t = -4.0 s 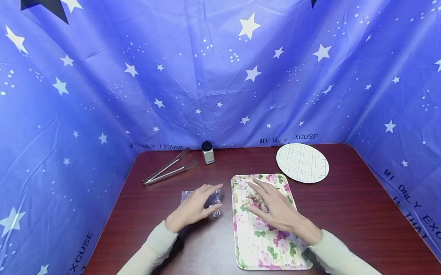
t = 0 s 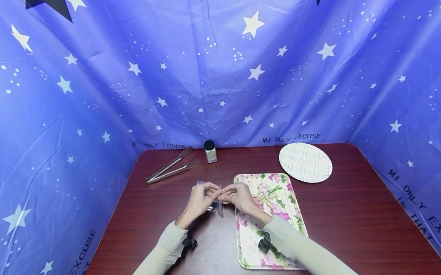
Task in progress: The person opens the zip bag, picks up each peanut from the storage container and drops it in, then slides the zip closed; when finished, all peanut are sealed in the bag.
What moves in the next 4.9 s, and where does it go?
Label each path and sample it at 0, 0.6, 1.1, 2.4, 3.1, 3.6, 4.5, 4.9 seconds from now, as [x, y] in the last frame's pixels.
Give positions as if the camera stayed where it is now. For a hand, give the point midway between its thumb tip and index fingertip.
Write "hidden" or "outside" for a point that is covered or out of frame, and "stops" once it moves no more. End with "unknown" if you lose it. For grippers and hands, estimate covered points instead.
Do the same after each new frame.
left hand: [223, 192] [223, 194] [223, 192] [228, 194] [232, 199] [231, 197] stops
right hand: [221, 197] [223, 197] [225, 194] [230, 193] [231, 193] [234, 193] [229, 196] [230, 192]

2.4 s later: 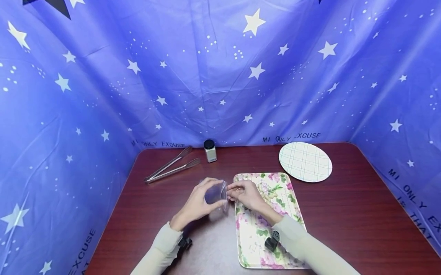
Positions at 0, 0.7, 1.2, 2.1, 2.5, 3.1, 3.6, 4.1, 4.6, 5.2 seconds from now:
right hand: [230, 192] [231, 193] [234, 192] [229, 196] [230, 192] [244, 187] [266, 187] [276, 192] [274, 199] [272, 193]

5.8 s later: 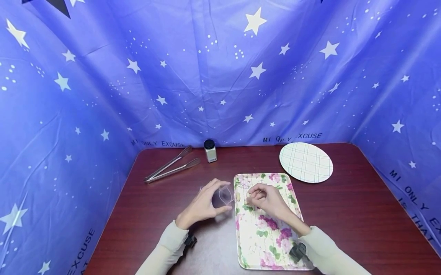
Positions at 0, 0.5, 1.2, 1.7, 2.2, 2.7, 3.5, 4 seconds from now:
peanut: [248, 195] [234, 195] hidden hidden hidden hidden hidden hidden
peanut: [263, 195] [263, 195] [263, 195] [263, 195] [263, 195] [264, 195] [247, 197] [231, 197]
right hand: [252, 199] [237, 198] [254, 193] [271, 195] [268, 198] [271, 198] [253, 200] [236, 199]

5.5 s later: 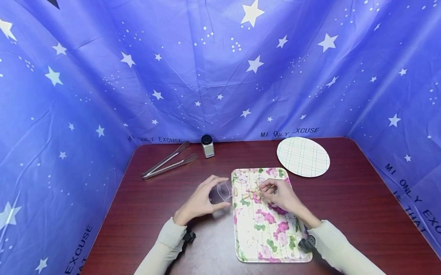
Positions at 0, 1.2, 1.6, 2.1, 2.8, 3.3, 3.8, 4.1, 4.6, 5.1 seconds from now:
peanut: hidden [262, 195] [249, 193] [234, 189] [220, 196] hidden hidden hidden hidden hidden
right hand: [263, 192] [265, 197] [254, 195] [237, 192] [231, 190] [240, 188] [257, 185] [264, 185] [265, 193] [262, 195]

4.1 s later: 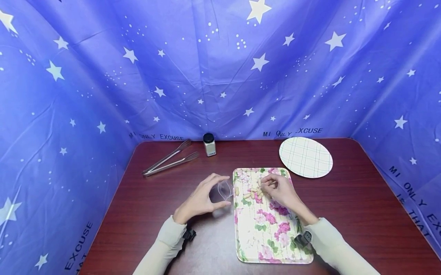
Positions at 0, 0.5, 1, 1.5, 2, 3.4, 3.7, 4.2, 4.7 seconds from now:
peanut: [258, 194] [258, 194] [257, 194] [259, 194] [259, 192] [230, 191] hidden hidden hidden
right hand: [266, 185] [266, 193] [263, 196] [265, 196] [263, 194] [237, 191] [247, 190] [262, 189] [266, 183]

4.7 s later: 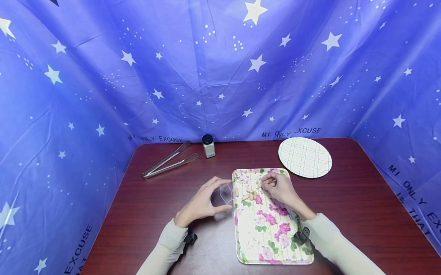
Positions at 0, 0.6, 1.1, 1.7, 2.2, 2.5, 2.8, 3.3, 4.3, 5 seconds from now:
peanut: [258, 188] [257, 186] [258, 186] [247, 191] [233, 193] [231, 193] [215, 201] stops
right hand: [266, 184] [261, 184] [262, 187] [251, 193] [236, 195] [233, 195] [235, 195] [249, 197] [257, 196] [259, 197]

